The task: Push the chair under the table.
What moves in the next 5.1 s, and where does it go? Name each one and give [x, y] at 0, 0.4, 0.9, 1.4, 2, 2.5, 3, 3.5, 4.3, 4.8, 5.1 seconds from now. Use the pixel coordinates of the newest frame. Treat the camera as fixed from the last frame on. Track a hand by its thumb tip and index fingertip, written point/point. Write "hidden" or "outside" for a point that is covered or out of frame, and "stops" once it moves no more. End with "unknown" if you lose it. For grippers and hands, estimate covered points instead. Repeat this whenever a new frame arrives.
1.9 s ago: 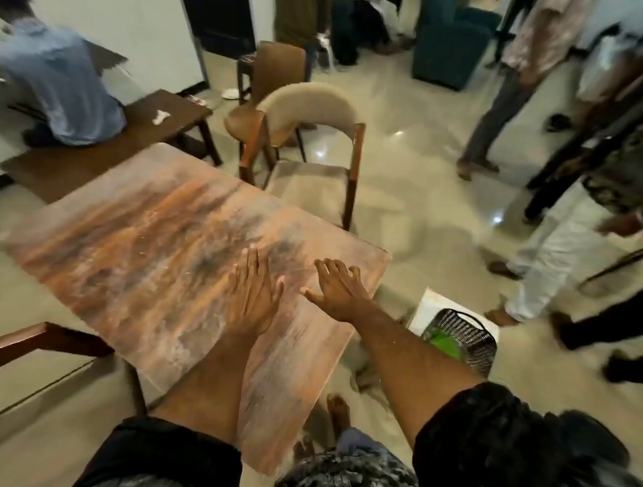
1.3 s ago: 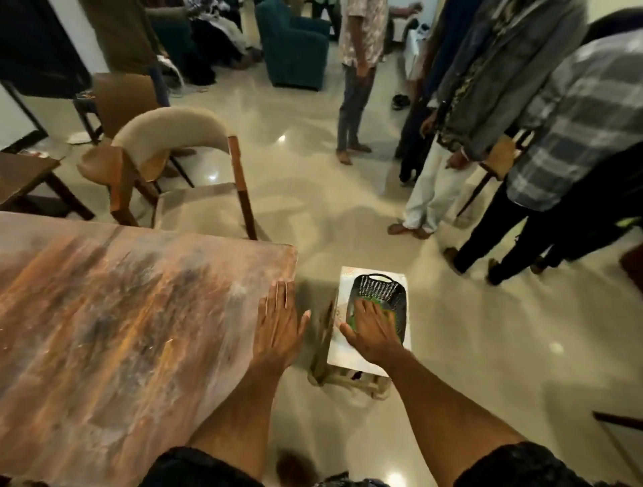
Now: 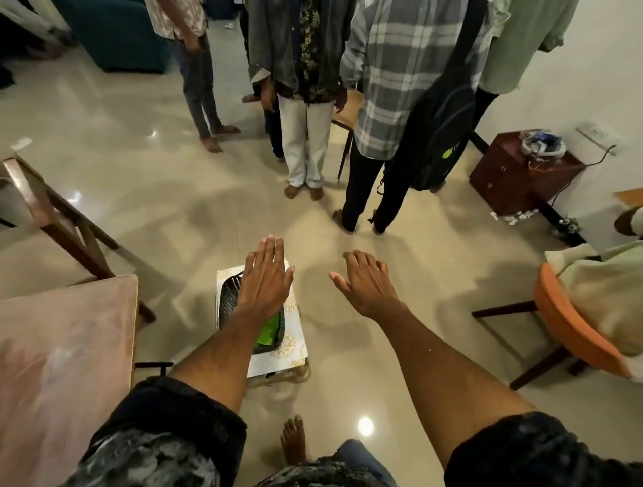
left hand: [289, 267]/[276, 241] [290, 248]/[277, 229] [318, 208]/[303, 195] [281, 190]/[264, 182] [227, 160]/[207, 157] [189, 136]/[167, 136] [115, 115]/[87, 116] [68, 109]/[38, 114] outside outside outside
right hand: [333, 271]/[346, 259] [332, 251]/[342, 244] [350, 210]/[354, 204] [312, 178]/[311, 179] [251, 134]/[250, 139] [210, 120]/[206, 123] [137, 101]/[132, 106] [80, 82]/[77, 104] outside outside outside

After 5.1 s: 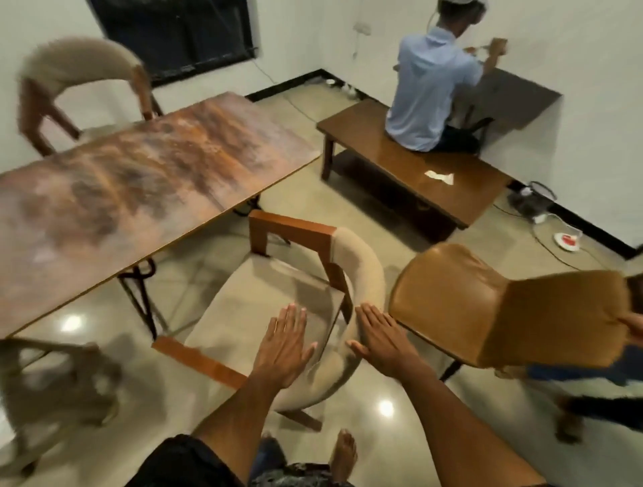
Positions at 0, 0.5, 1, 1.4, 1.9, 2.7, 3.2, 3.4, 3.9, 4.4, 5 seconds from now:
beige padded wooden armchair: [281, 306] [281, 306] [281, 306] [281, 306] [280, 322] [279, 325] [276, 323] [265, 314] [249, 302] [247, 300] [243, 296]
left hand: [314, 339]/[301, 307] [290, 339]/[268, 317] [316, 325]/[283, 319] [365, 323]/[312, 326] [354, 360]/[325, 349] [320, 393]/[287, 371] [306, 389]/[256, 376] [290, 380]/[240, 363] [259, 362]/[219, 342] [249, 354]/[209, 337] [309, 316]/[271, 298]
right hand: [347, 336]/[361, 303] [333, 327]/[337, 294] [349, 293]/[338, 270] [360, 293]/[339, 280] [378, 302]/[355, 288] [371, 341]/[349, 311] [372, 341]/[352, 316] [345, 325]/[328, 302] [321, 308]/[305, 287] [328, 306]/[300, 286] [330, 284]/[316, 254]

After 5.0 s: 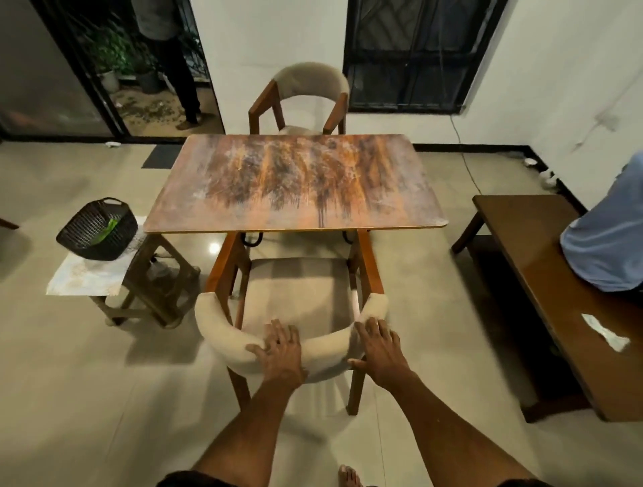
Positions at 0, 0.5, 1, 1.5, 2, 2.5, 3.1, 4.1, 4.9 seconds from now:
beige padded wooden armchair: [296, 306] [260, 303] stops
left hand: [309, 369]/[292, 325] [416, 297]/[398, 267] [438, 263]/[417, 241] [456, 201]/[436, 186] [462, 179]/[444, 168] [465, 158]/[446, 150] [441, 133]/[424, 127] [416, 96]/[400, 93] [391, 75]/[377, 74]
right hand: [348, 356]/[360, 318] [446, 301]/[458, 282] [480, 265]/[485, 251] [485, 204]/[489, 193] [496, 179]/[496, 172] [486, 155]/[483, 148] [460, 127]/[457, 121] [426, 94]/[420, 92] [403, 71]/[396, 69]

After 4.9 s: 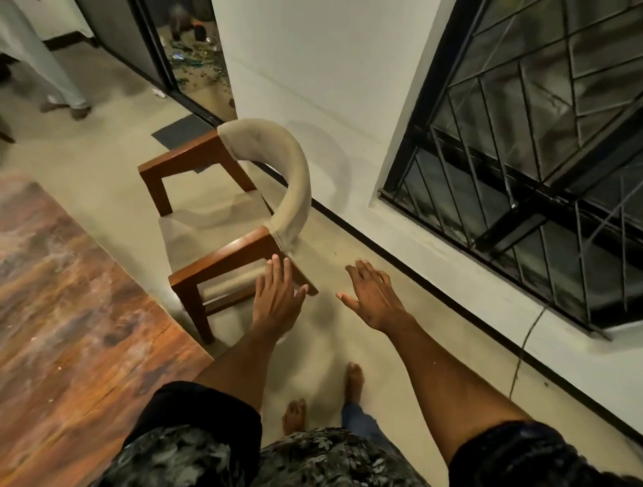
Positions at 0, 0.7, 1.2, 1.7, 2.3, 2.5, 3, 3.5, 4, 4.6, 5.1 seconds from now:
beige padded wooden armchair: [229, 226] [229, 226] [229, 226] [229, 226] [229, 226] [229, 226] [237, 211] [242, 210] [260, 208] [239, 195] [226, 202]
left hand: [305, 285]/[284, 259] [321, 228]/[298, 211] [311, 180]/[289, 170] [294, 153]/[267, 151] [308, 164]/[282, 180] [304, 160]/[277, 167] [309, 167]/[274, 184] [308, 167]/[292, 186] [330, 152]/[321, 177] [296, 133]/[297, 157] [275, 144]/[266, 169]
right hand: [340, 291]/[350, 268] [351, 225]/[352, 211] [332, 166]/[329, 161] [300, 136]/[288, 126] [306, 148]/[288, 142] [307, 146]/[286, 135] [301, 151]/[269, 143] [300, 149]/[278, 152] [311, 139]/[292, 148] [277, 125]/[261, 136] [260, 131]/[242, 142]

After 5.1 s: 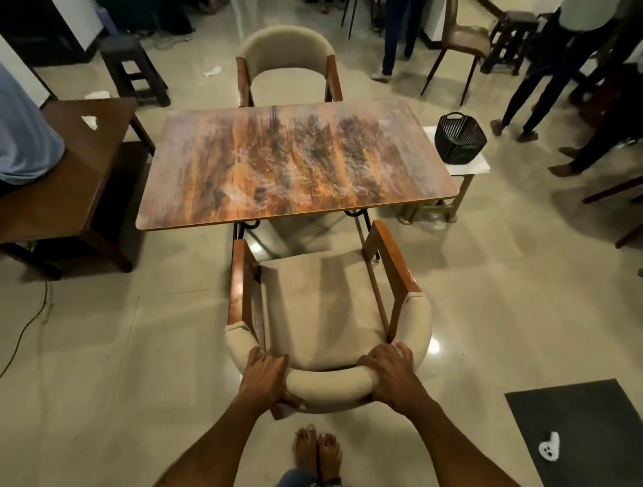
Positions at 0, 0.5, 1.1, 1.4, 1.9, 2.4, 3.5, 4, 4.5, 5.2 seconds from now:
beige padded wooden armchair: [323, 319] [325, 319] [325, 308] [323, 297] [323, 296] [318, 283] stops
left hand: [307, 400]/[288, 360] [313, 402]/[254, 349] [310, 386]/[254, 334] [304, 367]/[254, 319] [304, 363]/[253, 315] [308, 331]/[278, 279] [469, 230]/[446, 194] [507, 229]/[487, 197] [533, 190]/[513, 163] [551, 139]/[534, 116]
right hand: [358, 405]/[358, 367] [367, 408]/[368, 362] [365, 377]/[359, 347] [360, 363]/[355, 334] [360, 354]/[354, 331] [353, 317]/[368, 297] [515, 228]/[519, 221] [541, 225]/[540, 223] [552, 196]/[560, 188] [563, 141]/[564, 139]

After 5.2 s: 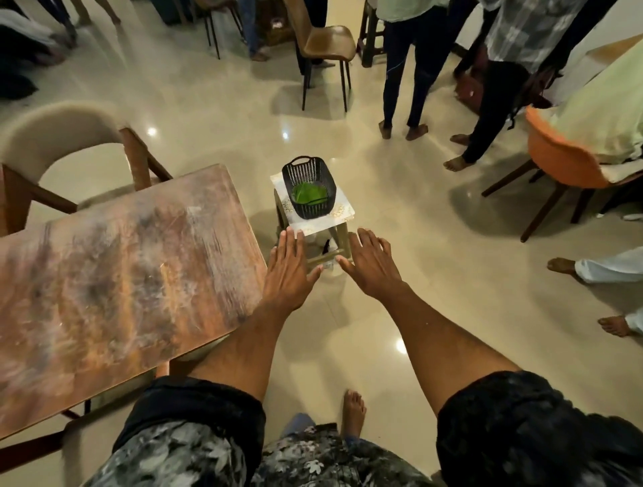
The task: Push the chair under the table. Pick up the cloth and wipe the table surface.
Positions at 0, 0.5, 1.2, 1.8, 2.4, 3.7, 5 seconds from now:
green cloth: [309, 193] [309, 193] [309, 193] [309, 193] [307, 189] [297, 129] [220, 207]
left hand: [320, 261]/[296, 229] [322, 217]/[299, 194] [322, 171]/[301, 156] [314, 174]/[301, 165] [308, 200]/[305, 199] [287, 130]/[289, 134] [224, 232]/[232, 221]
right hand: [340, 257]/[354, 239] [334, 208]/[345, 198] [331, 164]/[339, 158] [316, 172]/[318, 167] [319, 201]/[321, 198] [310, 116]/[304, 111] [187, 176]/[193, 178]

